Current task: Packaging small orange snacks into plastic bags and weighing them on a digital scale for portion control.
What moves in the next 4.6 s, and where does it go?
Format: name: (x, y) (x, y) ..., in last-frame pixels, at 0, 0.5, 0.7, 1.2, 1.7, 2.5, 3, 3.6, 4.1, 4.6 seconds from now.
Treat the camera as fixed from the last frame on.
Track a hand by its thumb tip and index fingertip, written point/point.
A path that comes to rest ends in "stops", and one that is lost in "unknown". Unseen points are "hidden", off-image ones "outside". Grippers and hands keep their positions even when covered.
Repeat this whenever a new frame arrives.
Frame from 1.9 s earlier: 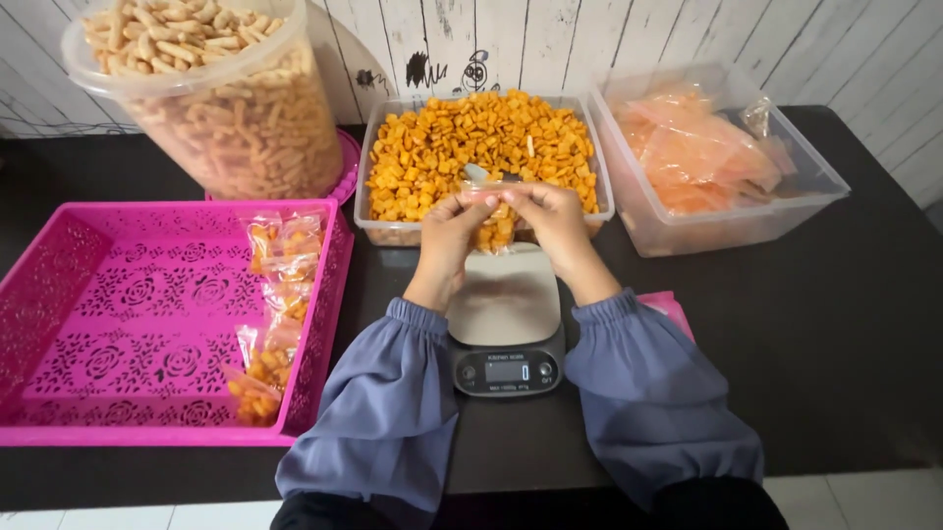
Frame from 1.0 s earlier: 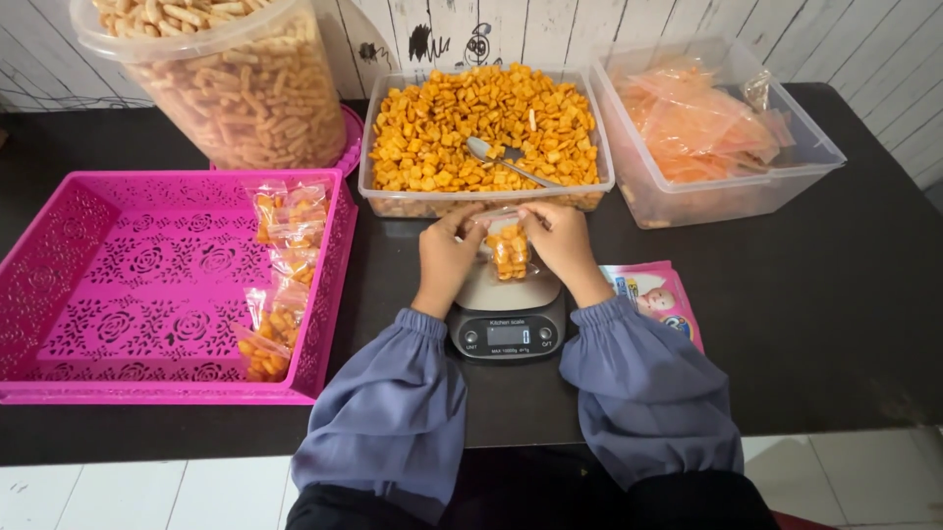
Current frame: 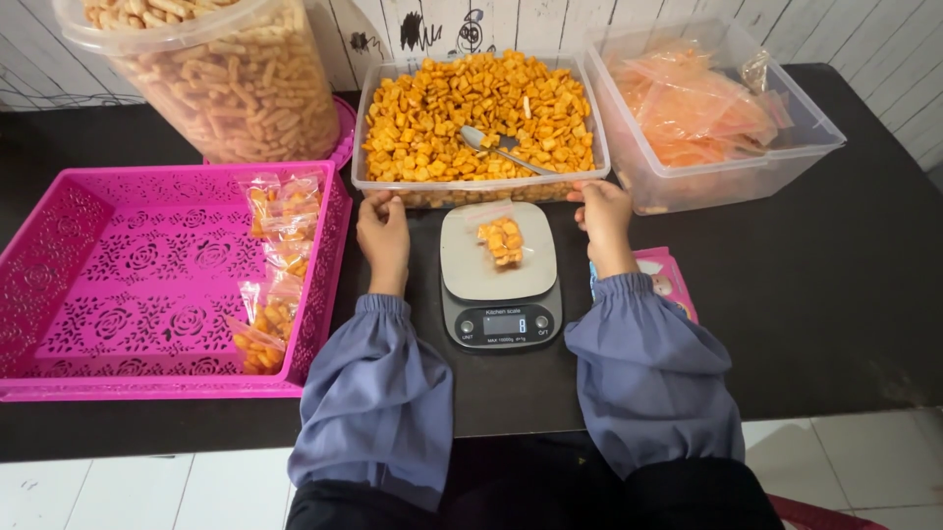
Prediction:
small clear bag of orange snacks: (500, 240) (500, 240) (506, 236) (517, 200) (510, 197) (476, 187) (207, 200) (250, 209) (259, 192) (259, 194)
left hand: (394, 200)/(387, 194) (477, 208)/(457, 193) (479, 207)/(466, 176) (512, 181)/(506, 172) (510, 178)/(501, 167) (456, 176)/(452, 169) (152, 190)/(152, 185) (234, 195)/(230, 194) (275, 222)/(205, 169) (227, 198)/(168, 156)
right hand: (584, 190)/(576, 184) (565, 184)/(558, 181) (531, 194)/(536, 176) (521, 164)/(519, 165) (518, 160)/(517, 162) (544, 147)/(545, 134) (592, 163)/(587, 170) (578, 166)/(574, 179) stops

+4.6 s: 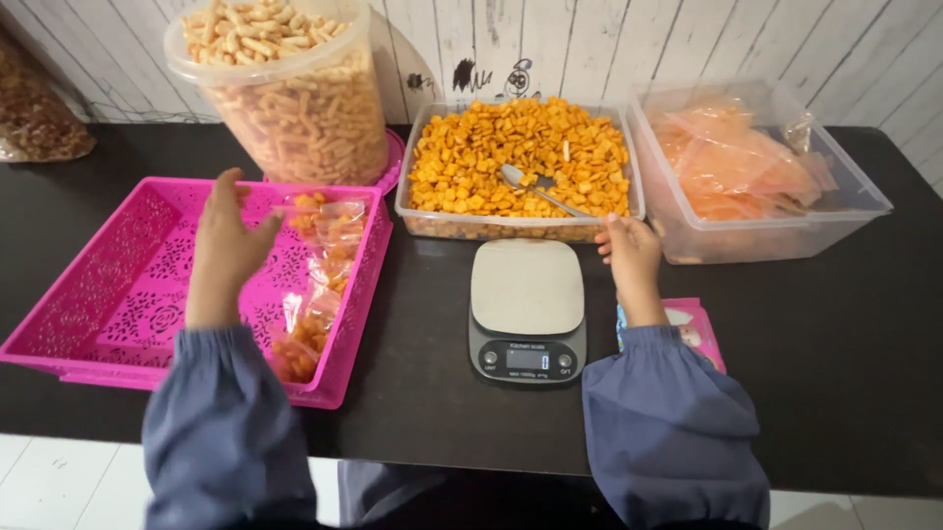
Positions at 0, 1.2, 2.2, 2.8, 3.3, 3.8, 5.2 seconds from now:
small clear zip bag: hidden hidden (574, 141) (532, 139) (509, 125) (510, 132) (524, 137)
spare empty plastic bags: hidden (731, 152) (694, 142) (764, 92) hidden hidden hidden
left hand: (284, 215)/(239, 174) (467, 189)/(463, 183) (538, 166)/(537, 161) (497, 142)/(505, 146) (510, 146)/(506, 144) (520, 173)/(512, 171) (529, 174)/(527, 170)
right hand: (612, 217)/(605, 224) (764, 159)/(790, 153) (698, 129)/(704, 129) (786, 119)/(782, 108) (523, 151)/(523, 142) (521, 150)/(516, 151) (540, 156)/(526, 164)

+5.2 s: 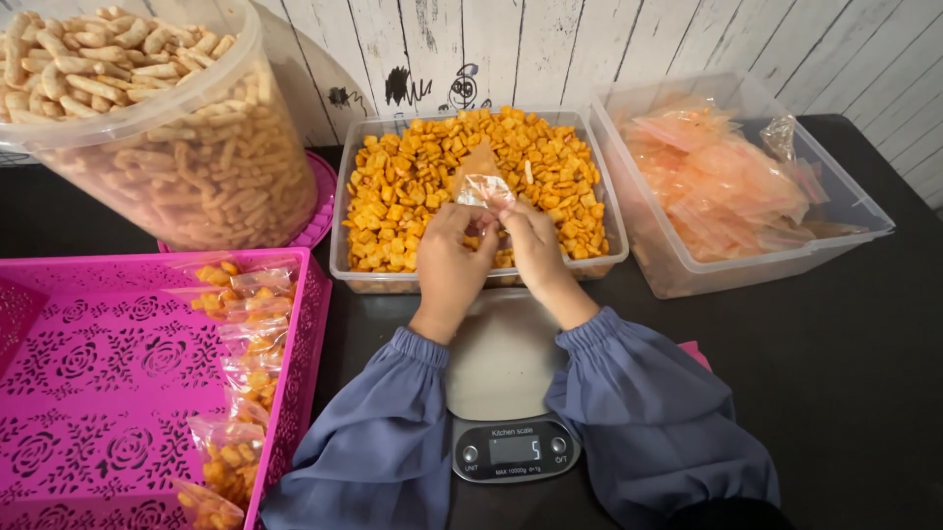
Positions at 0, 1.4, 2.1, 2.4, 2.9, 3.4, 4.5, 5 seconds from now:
small clear zip bag: (482, 183) (477, 204) (425, 191) (423, 195) (429, 198) (440, 209) (426, 200) (430, 202)
metal spoon: hidden hidden (499, 222) (545, 191) (525, 206) (539, 177) (539, 169) (525, 195)
left hand: (493, 229)/(490, 225) (511, 238)/(448, 149) (459, 205)/(411, 157) (459, 214)/(410, 156) (457, 220)/(414, 159) (465, 234)/(435, 176) (448, 202)/(412, 168) (453, 214)/(417, 164)
right hand: (504, 203)/(486, 211) (516, 214)/(504, 193) (527, 243)/(535, 244) (579, 164)/(583, 171) (540, 184)/(538, 196) (590, 148)/(579, 159) (579, 147)/(571, 153) (561, 167)/(550, 180)

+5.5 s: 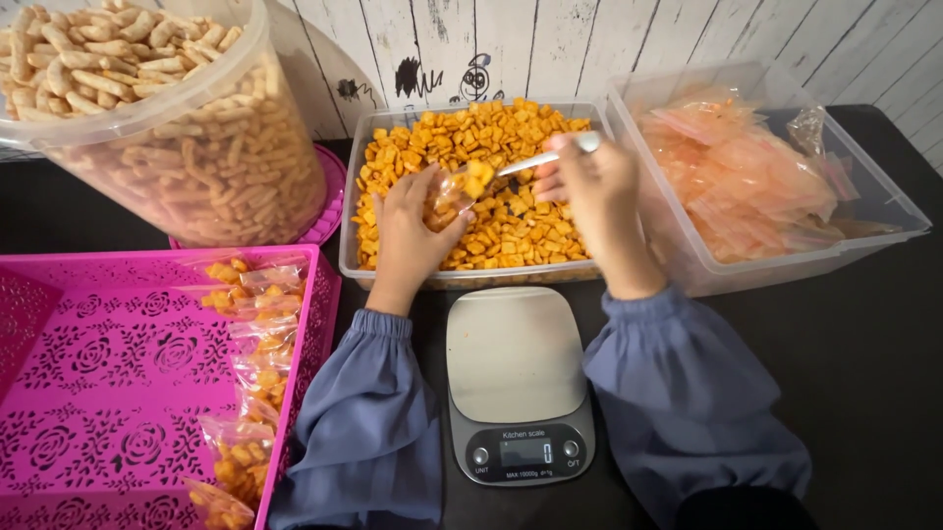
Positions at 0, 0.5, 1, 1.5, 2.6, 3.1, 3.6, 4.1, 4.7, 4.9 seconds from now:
small clear zip bag: (448, 202) (439, 208) (419, 182) (437, 192) (435, 195) (397, 169) (438, 180) (493, 233) (509, 248) (506, 268)
metal spoon: (516, 166) (489, 177) (558, 175) (524, 199) (515, 155) (545, 168) hidden hidden hidden (543, 218)
left hand: (472, 218)/(439, 166) (465, 210)/(434, 157) (439, 185)/(399, 138) (458, 204)/(414, 150) (456, 206)/(421, 158) (411, 181)/(373, 140) (468, 183)/(393, 129) (487, 201)/(487, 192) (527, 253)/(514, 211) (529, 273)/(511, 232)
right hand: (563, 137)/(551, 148) (530, 156)/(521, 160) (573, 149)/(582, 170) (569, 166)/(560, 176) (582, 135)/(569, 142) (579, 147)/(576, 154) (481, 207)/(505, 139) (502, 204)/(492, 197) (512, 216)/(511, 203) (514, 231)/(513, 219)

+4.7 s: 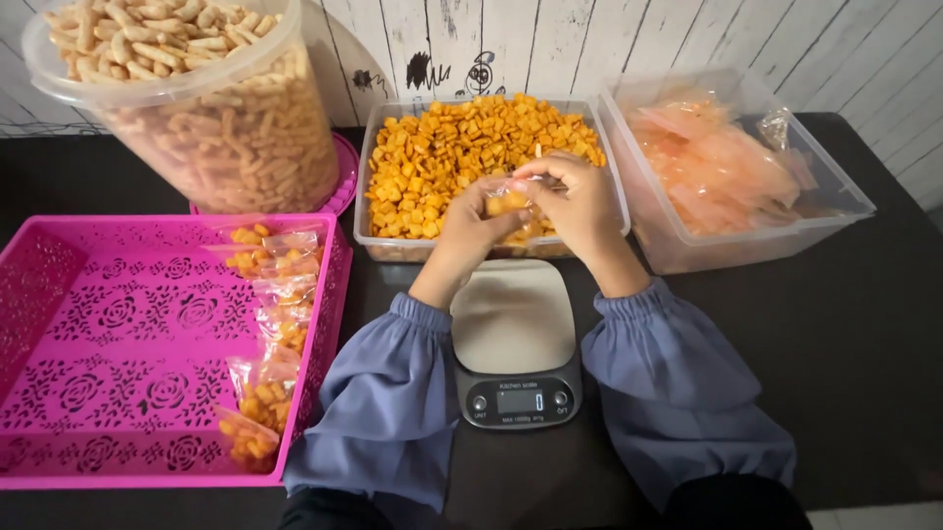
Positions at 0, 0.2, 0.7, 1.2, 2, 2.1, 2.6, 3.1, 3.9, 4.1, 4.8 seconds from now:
small clear zip bag: (513, 213) (510, 230) (514, 279) (519, 310) (519, 310) (519, 310) (514, 295) (522, 279) (500, 278) (484, 275) (216, 298)
left hand: (529, 214)/(519, 179) (532, 229)/(516, 196) (504, 240)/(505, 241) (442, 254)/(448, 260) (380, 245)/(408, 256) (381, 246)/(410, 258) (498, 273)/(487, 243) (520, 269)/(519, 256) (487, 267)/(475, 261) (469, 268)/(464, 262) (189, 277)/(194, 273)
right hand: (517, 183)/(517, 171) (519, 195)/(518, 185) (525, 238)/(522, 242) (533, 257)/(535, 250) (585, 241)/(585, 250) (565, 247)/(571, 254) (530, 261)/(532, 260) (525, 263)/(526, 253) (515, 259)/(514, 253) (505, 251)/(494, 248) (591, 220)/(578, 224)

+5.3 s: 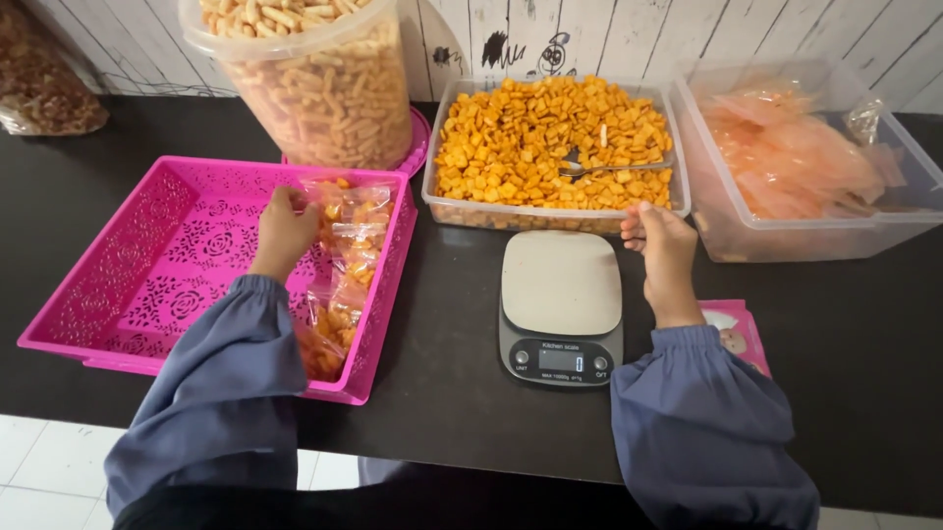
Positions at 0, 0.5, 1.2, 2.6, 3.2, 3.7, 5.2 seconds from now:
small clear zip bag: (318, 215) (325, 209) (337, 200) stops
small clear zip bag: hidden hidden hidden (654, 259) (644, 256) (640, 244) (550, 146)
spare empty plastic bags: hidden hidden (825, 155) (831, 112) (815, 130) stops
left hand: (312, 207)/(301, 200) (414, 172)/(393, 130) (511, 176)/(491, 163) (655, 267)/(649, 215) (630, 256)/(627, 249) (618, 234)/(620, 238) (585, 168)/(579, 170)
right hand: (643, 204)/(630, 209) (641, 207)/(634, 209) (877, 158)/(880, 148) (847, 137)/(856, 128) (855, 132)/(855, 122) (671, 82)/(660, 75) (561, 147)/(549, 163)

